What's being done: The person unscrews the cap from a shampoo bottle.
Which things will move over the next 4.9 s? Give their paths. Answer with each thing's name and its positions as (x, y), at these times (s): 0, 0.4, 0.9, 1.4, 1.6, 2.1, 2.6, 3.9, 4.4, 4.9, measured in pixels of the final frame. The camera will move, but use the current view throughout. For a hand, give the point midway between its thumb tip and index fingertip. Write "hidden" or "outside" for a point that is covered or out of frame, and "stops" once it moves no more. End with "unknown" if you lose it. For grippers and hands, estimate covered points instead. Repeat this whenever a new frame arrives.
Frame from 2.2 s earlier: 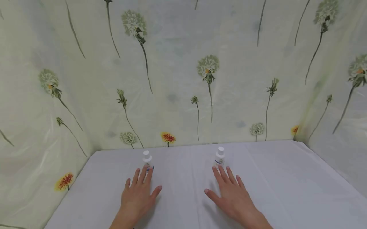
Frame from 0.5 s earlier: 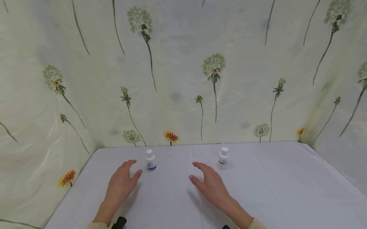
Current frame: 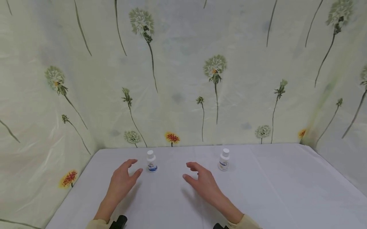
left hand: (148, 163) (149, 163) (150, 161) (150, 158) (151, 158) (152, 155) (153, 153) (157, 152) stops
right hand: (192, 167) (187, 166) (181, 165) (177, 164) (177, 165) (174, 164) (170, 162) (163, 160) (160, 161) (158, 161)

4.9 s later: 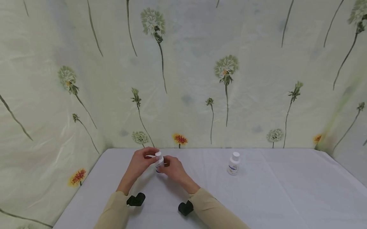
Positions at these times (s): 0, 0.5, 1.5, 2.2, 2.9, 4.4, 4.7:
small white shampoo bottle with blue label and screw cap: (160, 163) (160, 163) (167, 166) (172, 167) (178, 169) (198, 174) (202, 175)
left hand: (167, 153) (168, 153) (175, 154) (179, 156) (185, 157) (204, 161) (208, 162)
right hand: (166, 162) (167, 163) (174, 165) (178, 166) (183, 168) (202, 171) (206, 172)

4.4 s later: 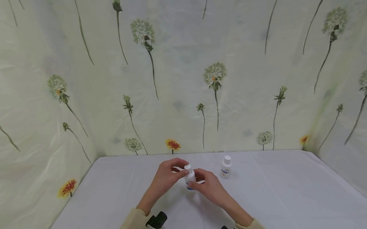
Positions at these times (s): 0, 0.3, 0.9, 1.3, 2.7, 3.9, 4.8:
small white shampoo bottle with blue label and screw cap: (190, 177) (194, 178) (201, 185) (202, 191) (204, 189) stops
left hand: (196, 165) (200, 166) (208, 172) (209, 178) stops
right hand: (194, 175) (198, 176) (206, 182) (206, 188) stops

